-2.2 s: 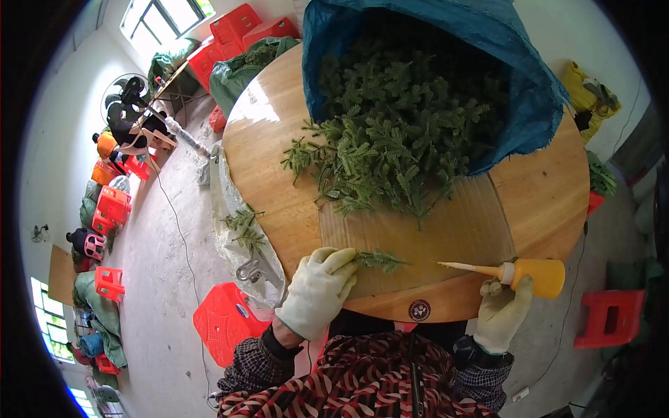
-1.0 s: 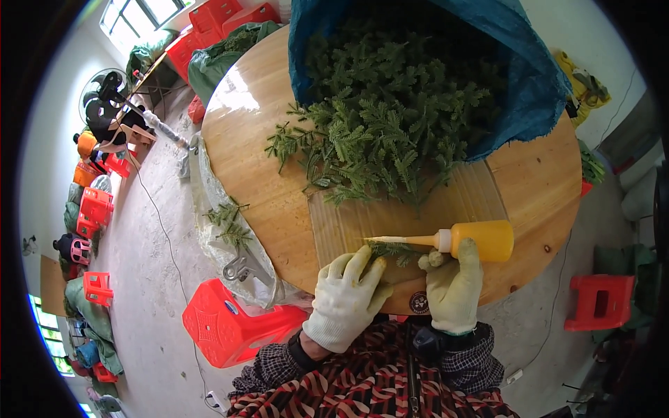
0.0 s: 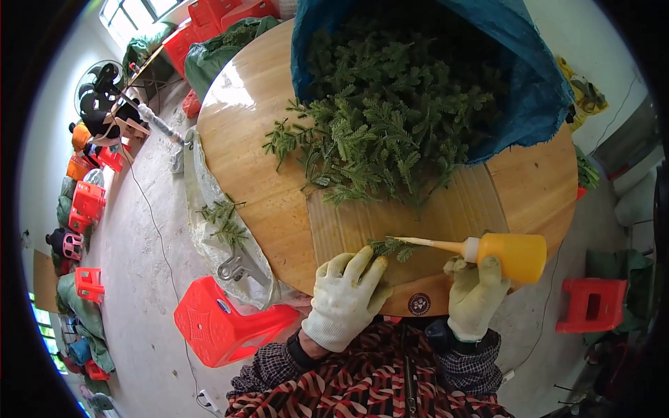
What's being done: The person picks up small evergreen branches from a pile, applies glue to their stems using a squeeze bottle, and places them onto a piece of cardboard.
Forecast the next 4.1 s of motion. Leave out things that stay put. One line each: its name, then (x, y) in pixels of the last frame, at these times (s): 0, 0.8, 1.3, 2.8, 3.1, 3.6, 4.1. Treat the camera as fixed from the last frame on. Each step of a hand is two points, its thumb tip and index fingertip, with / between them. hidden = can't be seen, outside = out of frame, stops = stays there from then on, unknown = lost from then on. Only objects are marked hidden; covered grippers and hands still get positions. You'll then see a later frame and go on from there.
right hand: (491, 257)/(487, 242) (490, 256)/(487, 246) (483, 258)/(477, 247) (493, 254)/(492, 244) (501, 251)/(497, 242) (505, 256)/(496, 248) (501, 262)/(496, 253)

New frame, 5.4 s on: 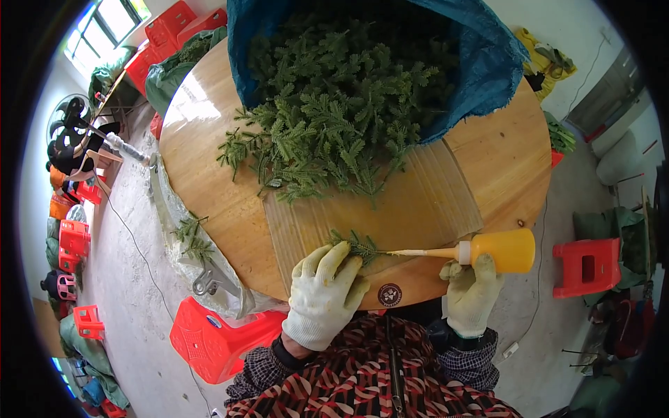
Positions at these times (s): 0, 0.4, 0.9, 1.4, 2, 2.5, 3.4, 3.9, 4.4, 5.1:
yellow glue squeeze bottle: (498, 252) (504, 253) (513, 247) (513, 244) (510, 243) (510, 243) (511, 246) (510, 247) (507, 231) (511, 233)
small evergreen sprig: hidden hidden hidden hidden hidden hidden (235, 164) (345, 249) (357, 241) (351, 236)
left hand: (361, 281)/(357, 260) (360, 280)/(358, 257) (354, 257)/(351, 241) (180, 231)/(176, 228) (210, 236)/(197, 212) (180, 250)/(170, 245) (229, 191)/(227, 185) (304, 264)/(312, 248) (333, 270)/(334, 252) (336, 274)/(337, 256)
right hand: (485, 254)/(480, 244) (489, 255)/(486, 245) (505, 247)/(493, 239) (505, 243)/(492, 234) (504, 243)/(490, 234) (504, 243)/(489, 232) (505, 248)/(490, 236) (508, 247)/(491, 237) (503, 237)/(485, 225) (510, 235)/(491, 223)

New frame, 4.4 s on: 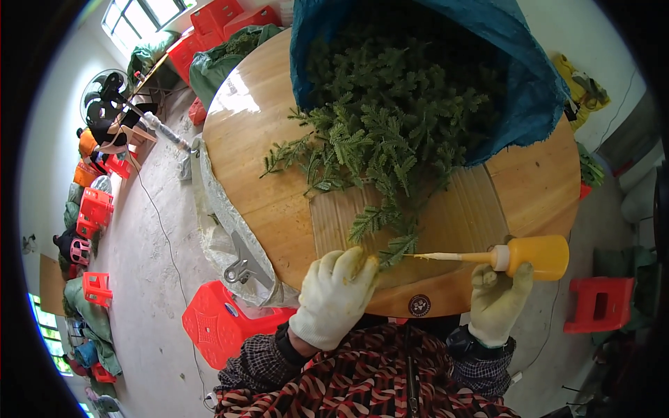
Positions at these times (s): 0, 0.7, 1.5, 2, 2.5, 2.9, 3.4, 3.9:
yellow glue squeeze bottle: (533, 257) (536, 259) (535, 264) (526, 272) (514, 269) (512, 269) (510, 267) (520, 267)
left hand: (368, 276)/(372, 259) (372, 280)/(376, 262) (369, 275)/(374, 264) (376, 277)/(383, 266) (376, 284)/(388, 272) stops
right hand: (529, 262)/(514, 249) (535, 261)/(520, 248) (534, 268)/(516, 254) (519, 282)/(504, 259) (498, 276)/(494, 259) (495, 274)/(492, 258) (497, 271)/(492, 257) (511, 272)/(502, 256)

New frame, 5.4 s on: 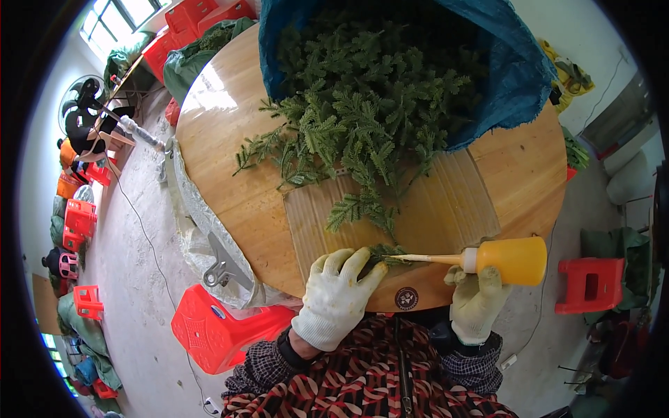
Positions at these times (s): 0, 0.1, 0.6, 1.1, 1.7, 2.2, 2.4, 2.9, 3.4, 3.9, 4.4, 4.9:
yellow glue squeeze bottle: (507, 260) (503, 259) (510, 262) (517, 265) (525, 275) (526, 279) (525, 281) (533, 281) (537, 249) stops
small evergreen sprig: hidden hidden (388, 256) (387, 256) (390, 258) (391, 259) (391, 260) (390, 256) (387, 256) (187, 211) hidden hidden

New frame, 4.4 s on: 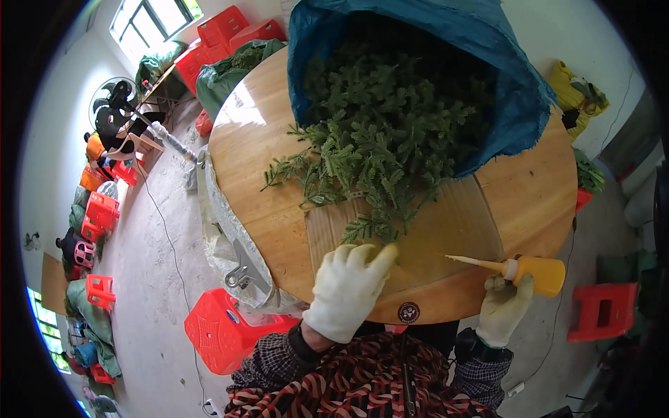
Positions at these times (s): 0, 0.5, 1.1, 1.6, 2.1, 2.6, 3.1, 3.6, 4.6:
yellow glue squeeze bottle: (536, 274) (537, 276) (537, 276) (529, 276) (509, 265) (509, 266) (513, 271) (464, 246) (478, 254)
branched evergreen sprig: (371, 228) (371, 228) (373, 254) (376, 248) (384, 248) (392, 253) (386, 259) stops
left hand: (377, 268)/(380, 257) (385, 287)/(395, 277) (387, 285)/(394, 270) (385, 281)/(387, 267) (371, 267)/(374, 242) (373, 266)/(377, 245) (378, 285)/(377, 278) (380, 283)/(377, 276) (387, 292)/(393, 280)
right hand: (532, 273)/(521, 261) (534, 275)/(523, 262) (531, 277)/(523, 261) (527, 276)/(513, 266) (505, 267)/(490, 255) (511, 267)/(494, 256) (515, 272)/(499, 260) (460, 246)/(444, 242) (479, 254)/(457, 249)

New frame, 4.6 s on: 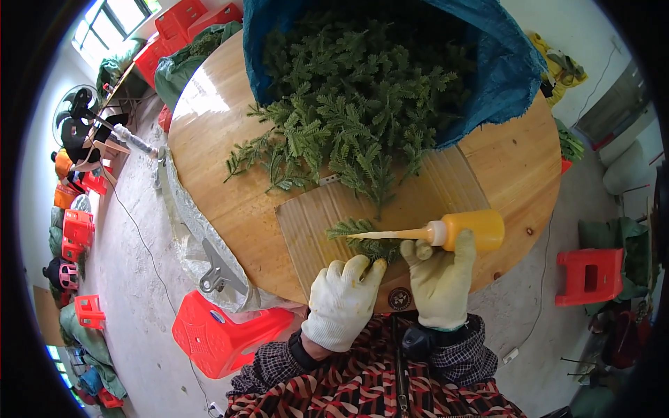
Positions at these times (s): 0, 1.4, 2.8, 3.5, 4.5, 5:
yellow glue squeeze bottle: (468, 231) (506, 235) (510, 229) (510, 230) (520, 228) (529, 224)
right hand: (469, 231)/(444, 226) (496, 237)/(487, 229) (502, 231)/(490, 226) (502, 232)/(491, 226) (515, 226)/(506, 219) (524, 223)/(515, 213)

